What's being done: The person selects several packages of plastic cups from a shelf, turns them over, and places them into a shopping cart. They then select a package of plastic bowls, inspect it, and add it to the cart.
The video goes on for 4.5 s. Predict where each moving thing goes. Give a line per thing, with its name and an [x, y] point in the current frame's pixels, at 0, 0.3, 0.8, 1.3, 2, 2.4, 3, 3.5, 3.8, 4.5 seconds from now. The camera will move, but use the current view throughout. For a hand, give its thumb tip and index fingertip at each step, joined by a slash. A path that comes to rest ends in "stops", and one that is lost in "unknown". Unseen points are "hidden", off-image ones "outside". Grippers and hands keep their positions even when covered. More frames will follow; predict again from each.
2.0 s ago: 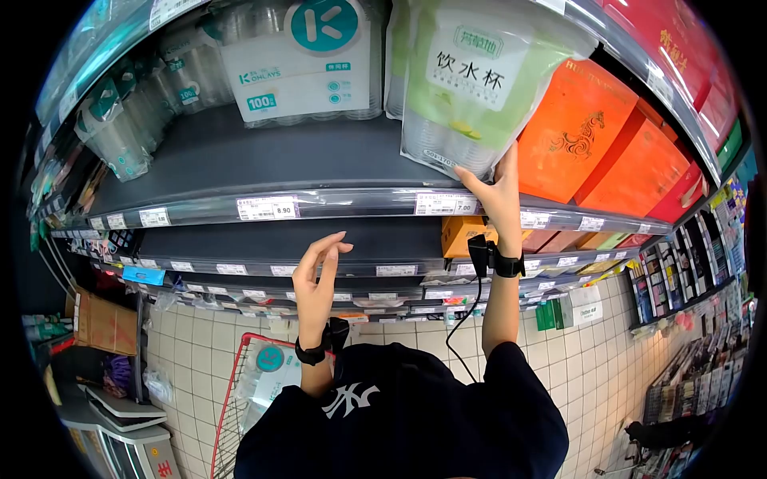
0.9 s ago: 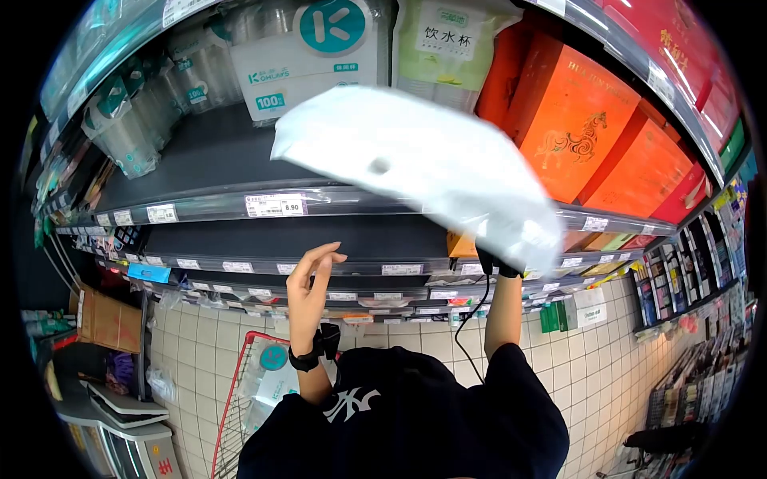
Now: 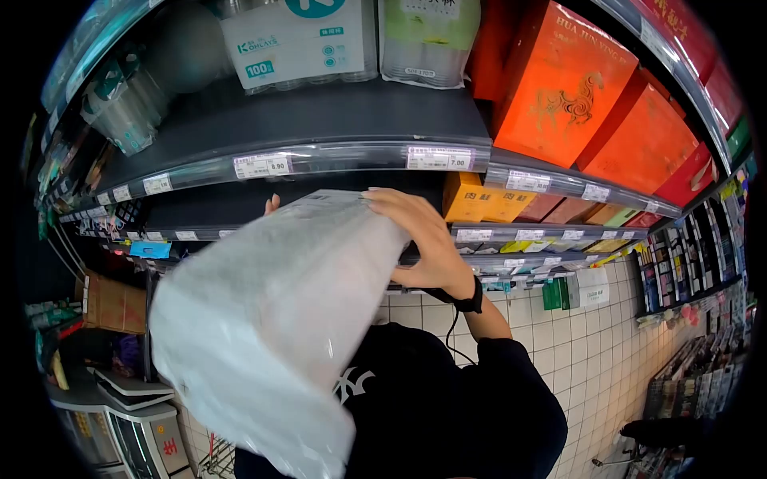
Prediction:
green and white bag of plastic cups: [282, 305] [342, 176] [401, 208] [431, 264] [444, 328] [420, 364] [371, 376] [299, 401] [277, 404] [265, 419]
left hand: [309, 251]/[297, 230] [341, 271]/[318, 233] [401, 330]/[359, 262] [417, 377]/[373, 311] [435, 433]/[390, 380] [422, 453]/[372, 411] [391, 459]/[337, 421] [341, 476]/[286, 440] [323, 478]/[272, 445] [299, 457]/[275, 437]
right hand: [379, 256]/[373, 204] [408, 262]/[420, 200] [451, 293]/[459, 241] [471, 349]/[479, 287] [482, 402]/[490, 332] [462, 424]/[463, 359] [427, 435]/[422, 369] [361, 448]/[347, 388] [335, 437]/[322, 392] [298, 424]/[293, 407]

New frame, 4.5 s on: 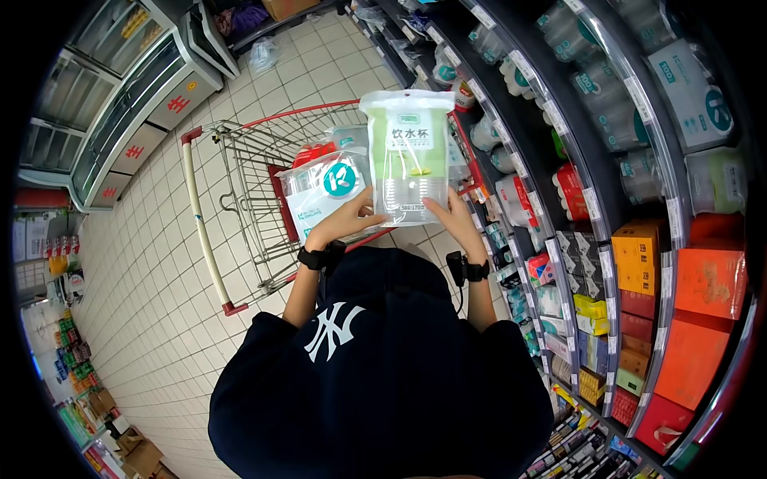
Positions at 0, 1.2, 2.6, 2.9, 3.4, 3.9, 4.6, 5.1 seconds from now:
green and white bag of plastic cups: [409, 159] [375, 166] stops
white cup pack with round teal K logo: [327, 195] [327, 195] [324, 196] [322, 195] [315, 195] [305, 191] stops
left hand: [389, 217]/[383, 179] [362, 219]/[360, 200] [313, 171]/[300, 160] [313, 170]/[297, 162] [341, 167]/[326, 135] [359, 183]/[341, 142] [360, 181]/[345, 157] [364, 188]/[346, 163]
right hand: [429, 197]/[434, 183] [398, 190]/[403, 183] [390, 182]/[404, 177] [391, 181]/[402, 179] [391, 180]/[403, 176] [388, 182]/[406, 169] [399, 177]/[404, 172] [388, 182]/[404, 172]

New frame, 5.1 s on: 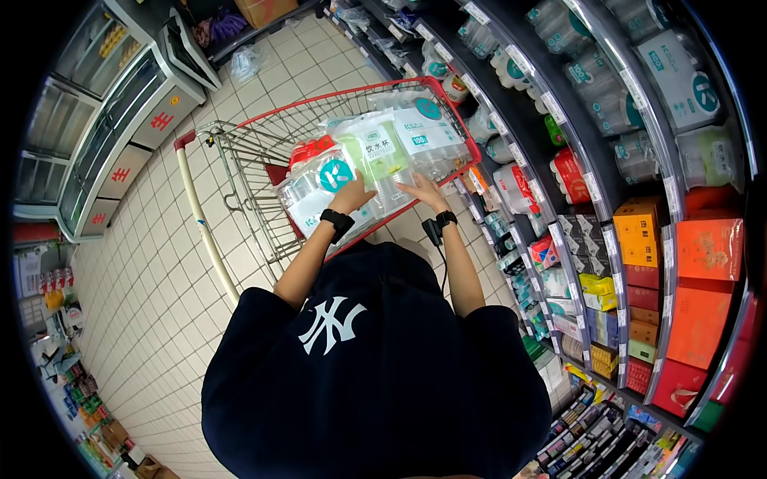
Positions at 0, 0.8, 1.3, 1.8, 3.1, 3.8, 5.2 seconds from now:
white cup pack with round teal K logo: [322, 198] [322, 198] [322, 198] [322, 198] [322, 198] [322, 198] [329, 212]
left hand: [377, 190]/[355, 166] [389, 201]/[376, 183] [390, 212]/[381, 194] [389, 207]/[383, 200] [390, 223]/[378, 223] [389, 224]/[378, 227] [339, 140]/[335, 144]
right hand: [399, 182]/[412, 171] [435, 167]/[432, 161] [420, 171]/[424, 164] [416, 176]/[423, 163] [408, 178]/[411, 171] stops

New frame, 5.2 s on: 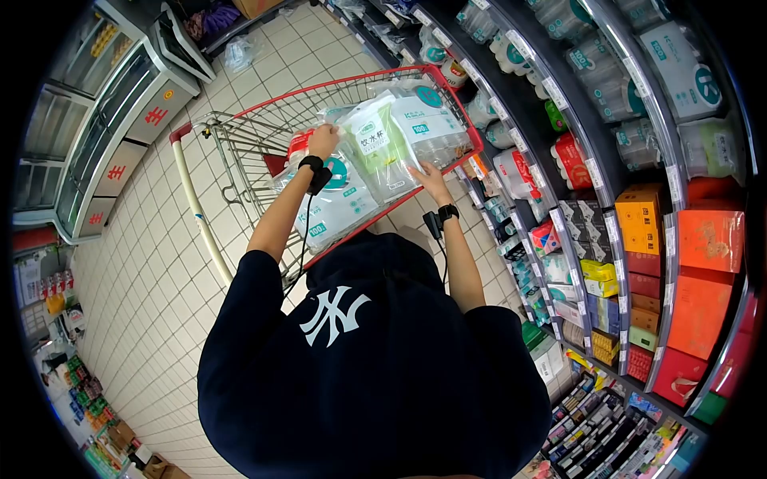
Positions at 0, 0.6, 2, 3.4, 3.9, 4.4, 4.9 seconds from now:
green and white bag of plastic cups: [379, 148] [379, 148] [380, 142] [379, 131] [377, 134] stops
white cup pack with round teal K logo: [330, 199] [330, 195] [329, 189] [318, 177] stops
left hand: [338, 126]/[334, 130] [329, 132]/[320, 135] [328, 120]/[322, 122] [382, 170]/[376, 139] [379, 175]/[376, 143] [375, 179]/[376, 147] [375, 181]/[374, 150]
right hand: [409, 165]/[417, 159] [409, 165]/[417, 159] [418, 153]/[419, 154] [408, 149]/[412, 148] [403, 160]/[414, 149] stops

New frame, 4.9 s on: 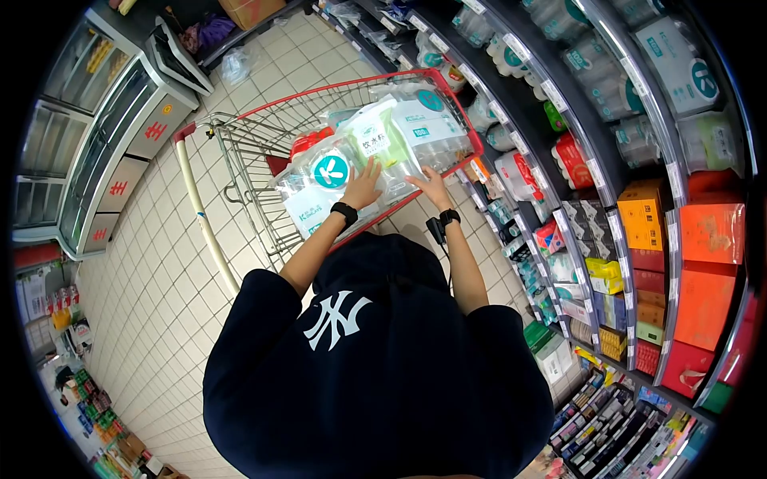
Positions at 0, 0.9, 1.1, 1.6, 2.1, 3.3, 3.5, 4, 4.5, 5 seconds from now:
left hand: [380, 191]/[378, 161] [386, 220]/[381, 198] stops

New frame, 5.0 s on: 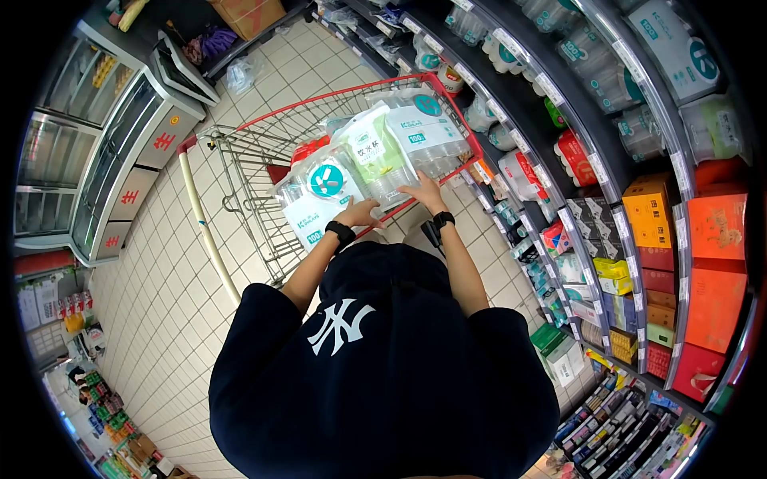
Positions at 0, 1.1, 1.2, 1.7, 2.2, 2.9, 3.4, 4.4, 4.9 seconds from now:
clear cup pack with teal and white top: hidden hidden hidden [610, 76] [610, 76] [610, 76] [610, 76] [598, 78] [617, 92]
left hand: [385, 226]/[378, 203] [385, 226]/[379, 202] [385, 226]/[378, 202] [383, 228]/[378, 204] [396, 204]/[381, 197] [439, 161]/[430, 153] [482, 152]/[472, 145] [505, 142]/[496, 134] [516, 119]/[513, 116]
right hand: [399, 187]/[412, 170] [398, 188]/[413, 169] [399, 187]/[415, 167] [400, 188]/[417, 168] [413, 178]/[418, 167] [525, 140]/[523, 135] [612, 108]/[617, 111] [609, 94]/[610, 94] [631, 114]/[627, 111]

